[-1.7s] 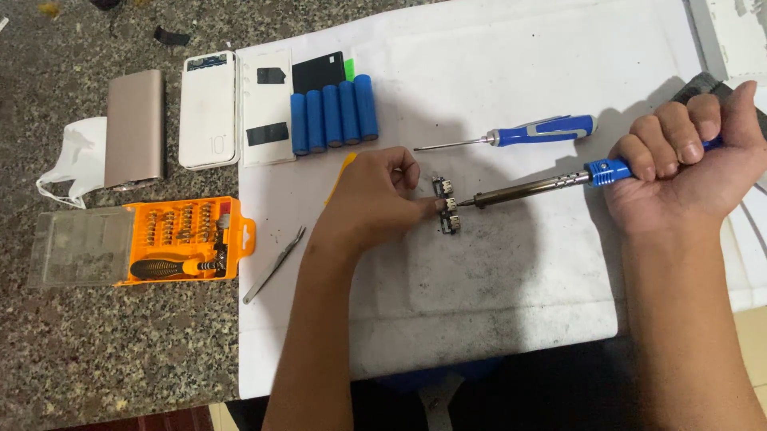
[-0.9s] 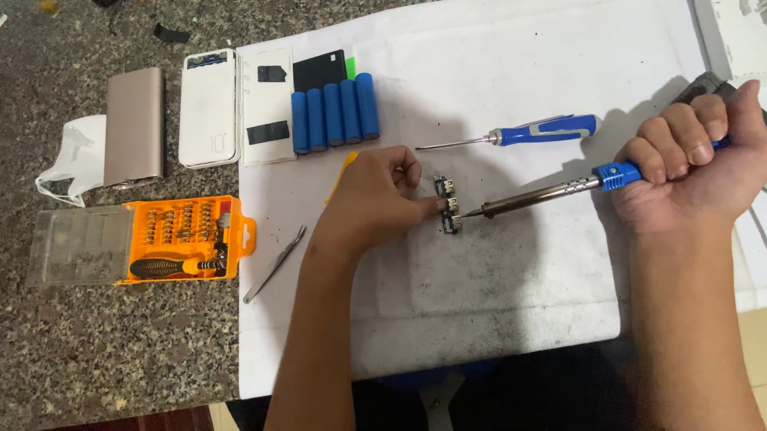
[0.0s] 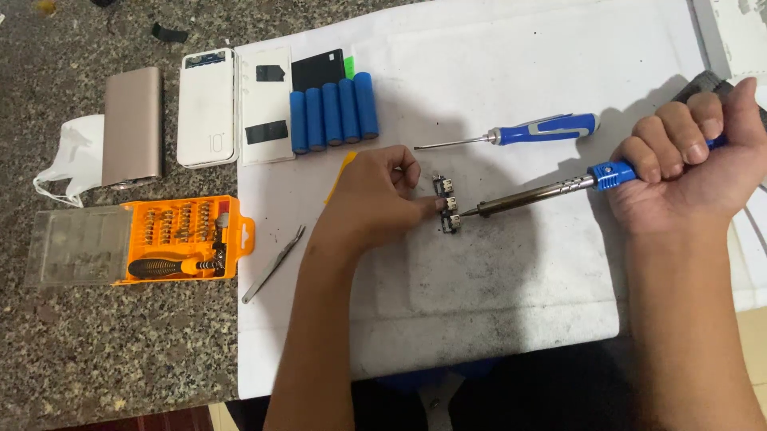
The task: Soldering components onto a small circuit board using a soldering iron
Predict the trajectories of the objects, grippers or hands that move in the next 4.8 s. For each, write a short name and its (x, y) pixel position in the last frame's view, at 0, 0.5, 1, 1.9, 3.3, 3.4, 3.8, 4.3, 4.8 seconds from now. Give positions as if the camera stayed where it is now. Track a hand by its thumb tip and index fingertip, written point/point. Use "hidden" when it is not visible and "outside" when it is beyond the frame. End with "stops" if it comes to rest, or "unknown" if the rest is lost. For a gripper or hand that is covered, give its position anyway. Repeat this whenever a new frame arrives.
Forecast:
left hand: (436, 207)/(406, 194) (438, 208)/(407, 193) (438, 208)/(406, 193) (441, 205)/(408, 189) (439, 206)/(445, 188) (436, 204)/(447, 188) (426, 205)/(446, 198) (416, 213)/(444, 205) (417, 209)/(436, 208)
right hand: (748, 79)/(710, 135) (749, 76)/(710, 135) (742, 76)/(707, 135) (735, 78)/(706, 141) (724, 79)/(702, 138) (722, 75)/(700, 135) (719, 75)/(697, 134) (717, 77)/(696, 134) (722, 75)/(694, 128)

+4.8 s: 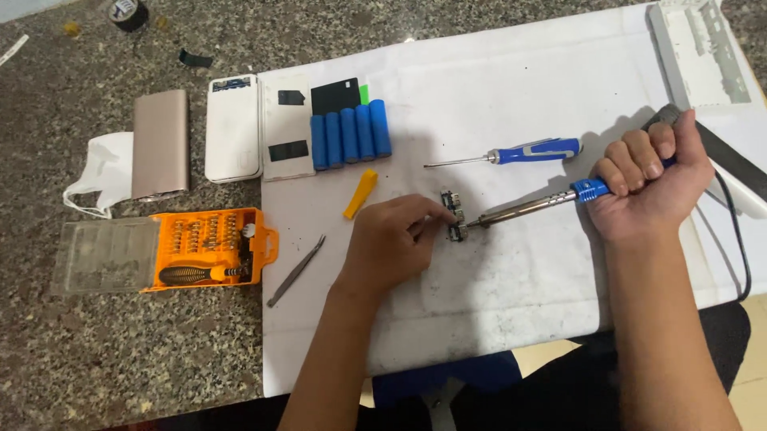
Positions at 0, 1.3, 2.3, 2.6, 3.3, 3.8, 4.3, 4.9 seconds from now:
left hand: (430, 222)/(449, 222) (433, 220)/(454, 218) (445, 220)/(456, 208) (450, 225)/(454, 207) (450, 231)/(447, 201) (445, 228)/(447, 208) (448, 225)/(449, 206) (447, 221)/(448, 206)

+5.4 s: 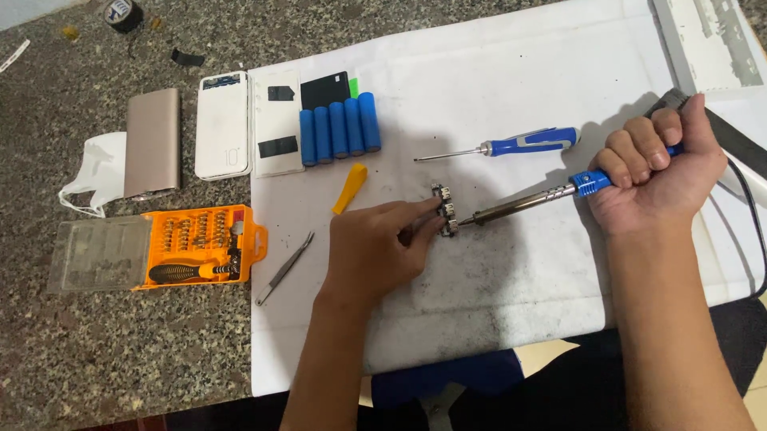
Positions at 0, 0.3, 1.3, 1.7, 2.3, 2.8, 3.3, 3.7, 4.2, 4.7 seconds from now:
left hand: (438, 219)/(437, 200) (438, 218)/(439, 200) (440, 230)/(442, 217) (447, 235)/(444, 217) (440, 225)/(439, 221) (439, 223)/(437, 222) (439, 224)/(435, 221) (438, 224)/(436, 222) (441, 224)/(438, 220) (440, 223)/(439, 226)

